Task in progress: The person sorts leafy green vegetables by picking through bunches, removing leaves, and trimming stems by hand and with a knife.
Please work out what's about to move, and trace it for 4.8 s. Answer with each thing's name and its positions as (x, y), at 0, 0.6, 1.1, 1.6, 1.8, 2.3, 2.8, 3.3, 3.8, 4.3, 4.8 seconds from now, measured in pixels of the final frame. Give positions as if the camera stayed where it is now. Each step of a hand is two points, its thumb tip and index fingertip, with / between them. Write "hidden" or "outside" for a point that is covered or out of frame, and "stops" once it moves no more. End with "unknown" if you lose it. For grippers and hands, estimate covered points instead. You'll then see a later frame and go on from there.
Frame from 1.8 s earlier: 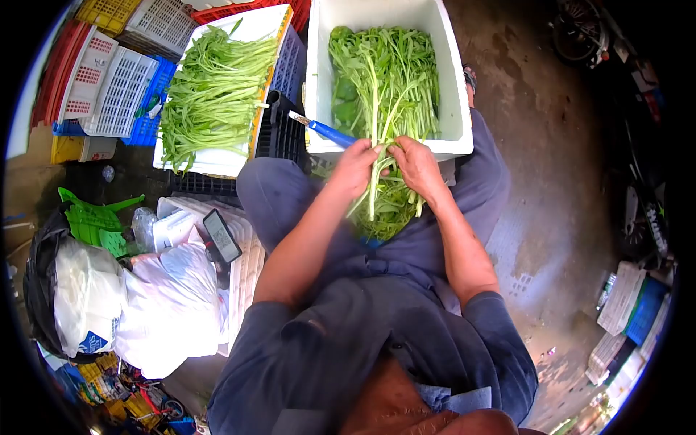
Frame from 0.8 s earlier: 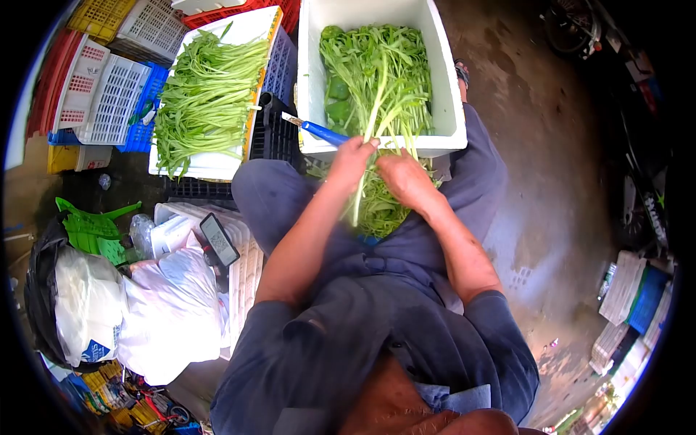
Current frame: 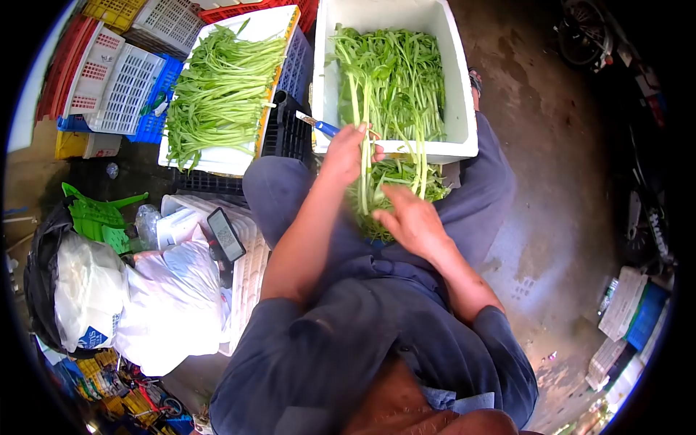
bunch of water spinach: (362, 122) (374, 130) (366, 133) (362, 129) (359, 127) (350, 120) (356, 115) (365, 119) (356, 122) (360, 121) (370, 128)
small cluster of water spinach stalks: (420, 136) (420, 136) (420, 136) (420, 136) (420, 136) (420, 136) (420, 136) (420, 136) (420, 136) (412, 133) (396, 129)
left hand: (363, 125)/(370, 127) (374, 132)/(380, 133) (370, 129)/(374, 129) (361, 124)/(367, 126) (357, 123)/(363, 125) (351, 117)/(354, 117) (365, 126)/(365, 122) (374, 134)/(380, 131) (375, 131)/(373, 132) (381, 139)/(379, 136) (387, 146)/(386, 139)
right hand: (382, 213)/(389, 184) (385, 146)/(386, 140) (380, 177)/(384, 182) (377, 191)/(384, 162) (368, 181)/(372, 164) (385, 218)/(388, 207) (378, 204)/(379, 208) (377, 196)/(379, 187) (429, 154)/(411, 162) (403, 192)/(401, 191) (394, 198)/(391, 196)

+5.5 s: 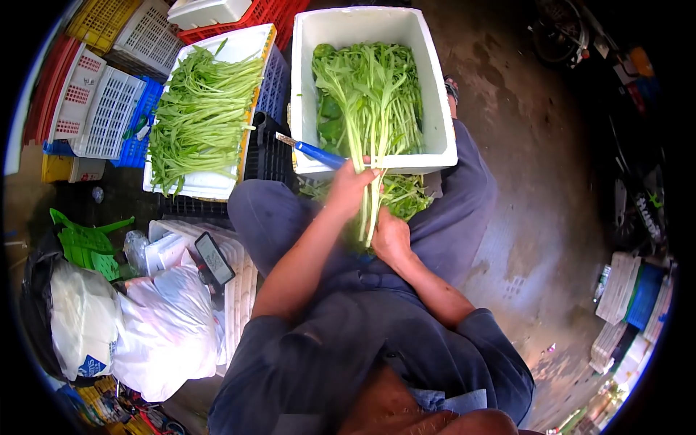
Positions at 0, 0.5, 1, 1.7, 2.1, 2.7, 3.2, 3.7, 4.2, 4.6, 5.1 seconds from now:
bunch of water spinach: (363, 147) (369, 149) (356, 146) (361, 146) (358, 145) (322, 125) (294, 135) (259, 103) (257, 95) (314, 98) (328, 110)
left hand: (376, 171)/(374, 161) (377, 169)/(378, 159) (363, 159)/(360, 146) (363, 162)/(372, 159) (363, 162)/(368, 161) (341, 145)/(336, 134) (293, 127)/(294, 114) (270, 101)/(270, 92) (277, 99)/(275, 98) (335, 122)/(334, 118) (349, 135)/(347, 126)
right hand: (370, 221)/(379, 219) (396, 168)/(414, 136) (378, 188)/(381, 190) (390, 151)/(394, 128) (388, 178)/(389, 177) (348, 200)/(351, 181) (364, 210)/(359, 223) (355, 134)/(360, 133) (356, 119)/(359, 122) (361, 162)/(371, 156) (354, 183)/(364, 168)

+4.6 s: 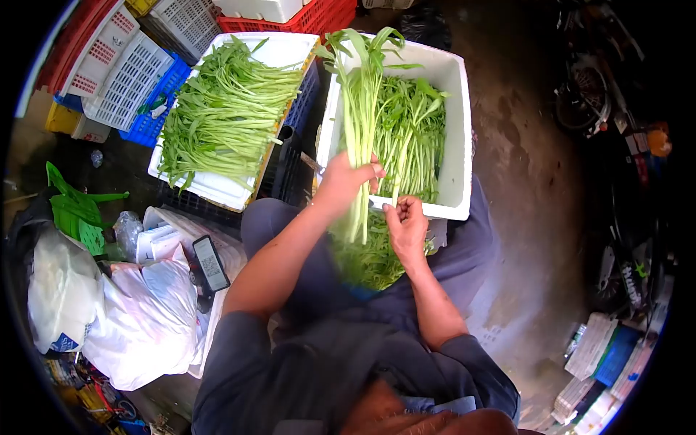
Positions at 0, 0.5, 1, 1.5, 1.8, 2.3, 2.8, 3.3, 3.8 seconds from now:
bunch of water spinach: (360, 136) (370, 151) (357, 160) (355, 155) (370, 152) (375, 163) (308, 134) (300, 116) (312, 121)
water spinach stalk: (401, 158) (389, 169) hidden hidden hidden hidden hidden hidden hidden
water spinach stalk: hidden hidden hidden hidden hidden hidden hidden (372, 135) (396, 148)
left hand: (376, 167)/(374, 160) (385, 182)/(384, 172) (373, 175)/(371, 166) (373, 172)/(369, 161) (379, 186)/(375, 171) (378, 190)/(376, 186) (320, 127)/(322, 127) (317, 122)/(318, 120) (335, 132)/(330, 128)
right hand: (387, 207)/(397, 203) (378, 228)/(390, 215) (374, 224)/(370, 223) (395, 225)/(398, 208) (392, 153)/(394, 151) (420, 142)/(421, 147) (390, 170)/(391, 170) (376, 155)/(383, 158) (398, 167)/(399, 169)

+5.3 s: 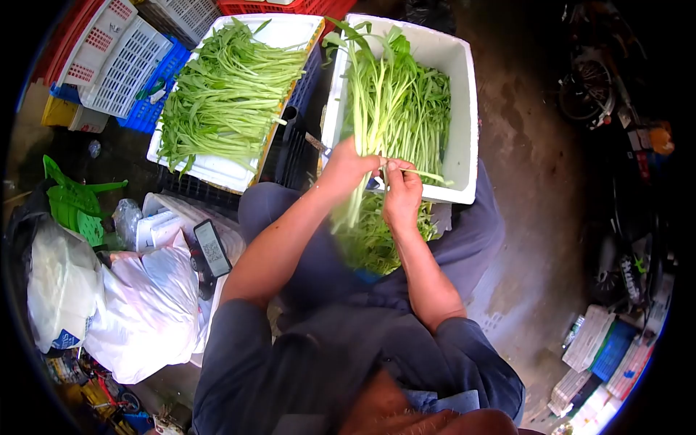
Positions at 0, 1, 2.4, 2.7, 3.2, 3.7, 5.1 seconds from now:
bunch of water spinach: (369, 128) (363, 126) (298, 98) (319, 97) (351, 121) (373, 128) (357, 141)
water spinach stalk: hidden hidden (386, 108) (409, 110) (384, 139) hidden hidden
left hand: (382, 159)/(381, 145) (376, 153)/(375, 135) (319, 103)/(314, 97) (345, 114)/(337, 107) (378, 145)/(373, 126) (386, 159)/(385, 137) (365, 146)/(372, 141)
right hand: (392, 162)/(385, 162) (386, 177)/(383, 176) (387, 124)/(391, 130) (404, 149)/(409, 152) (376, 201)/(387, 192) (396, 154)/(395, 159) (402, 194)/(400, 178)

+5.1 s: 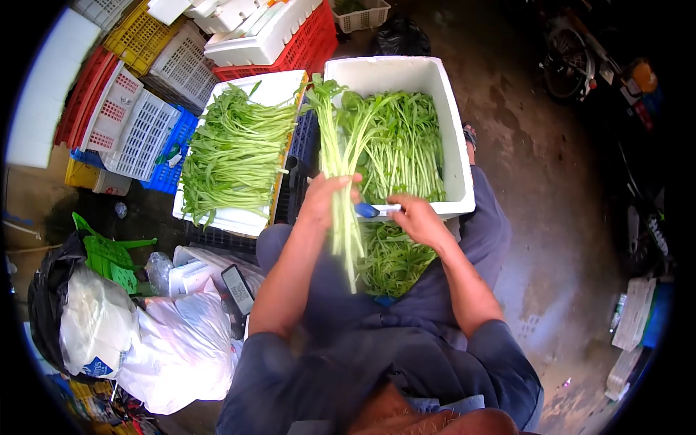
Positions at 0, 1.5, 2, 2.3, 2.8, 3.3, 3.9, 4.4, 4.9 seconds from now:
bunch of water spinach: (339, 174) (354, 179) (347, 175) (350, 168) (357, 172) (362, 177) (360, 177) (345, 183) (304, 157)
left hand: (346, 177)/(353, 172) (362, 183)/(365, 184) (360, 182)/(360, 179) (368, 180)/(364, 172) (369, 187)/(371, 180) (375, 190)/(378, 182) (363, 192)/(371, 187) (352, 188)/(359, 186) (313, 157)/(320, 148)
right hand: (392, 213)/(389, 200) (376, 196)/(373, 196) (390, 231)/(393, 232) (377, 233)/(381, 228) (372, 219)/(375, 220) (371, 208)/(378, 210) (403, 152)/(404, 144) (407, 153)/(407, 151) (402, 175)/(402, 177)

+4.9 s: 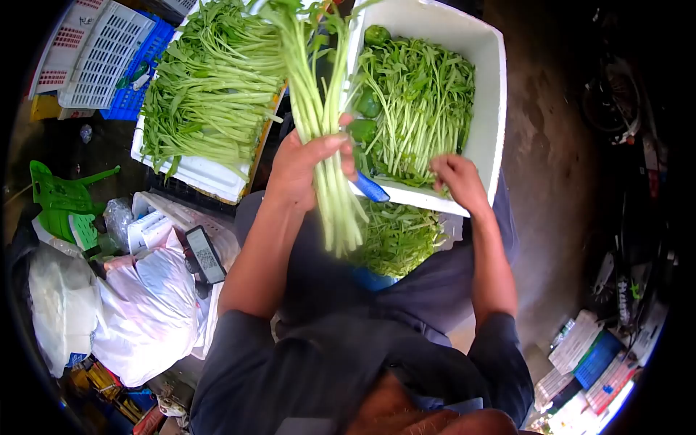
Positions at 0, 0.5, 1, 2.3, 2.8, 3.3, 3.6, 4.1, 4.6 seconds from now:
bunch of water spinach: (320, 130) (299, 116) (325, 126) (393, 171) (376, 166) (364, 159) (351, 164) (357, 155) (329, 137)
water spinach stalk: hidden (397, 112) (442, 130) hidden hidden hidden hidden hidden hidden
yellowish spinach leaf: hidden hidden hidden (451, 178) (428, 214) hidden hidden hidden hidden
left hand: (338, 139)/(346, 118) (316, 118)/(320, 107) (356, 143)/(350, 127) (405, 193)/(406, 178) (394, 180)/(395, 166) (380, 166)/(377, 151) (368, 156)/(370, 144) (373, 157)/(374, 141) (347, 142)/(352, 132)
right hand: (434, 168)/(431, 166) (397, 129)/(403, 132) (441, 171)/(445, 164) (434, 180)/(427, 194) (414, 238)/(417, 244) (405, 271)/(418, 240) (386, 242)/(379, 231) (350, 244)/(367, 200) (400, 170)/(393, 155)

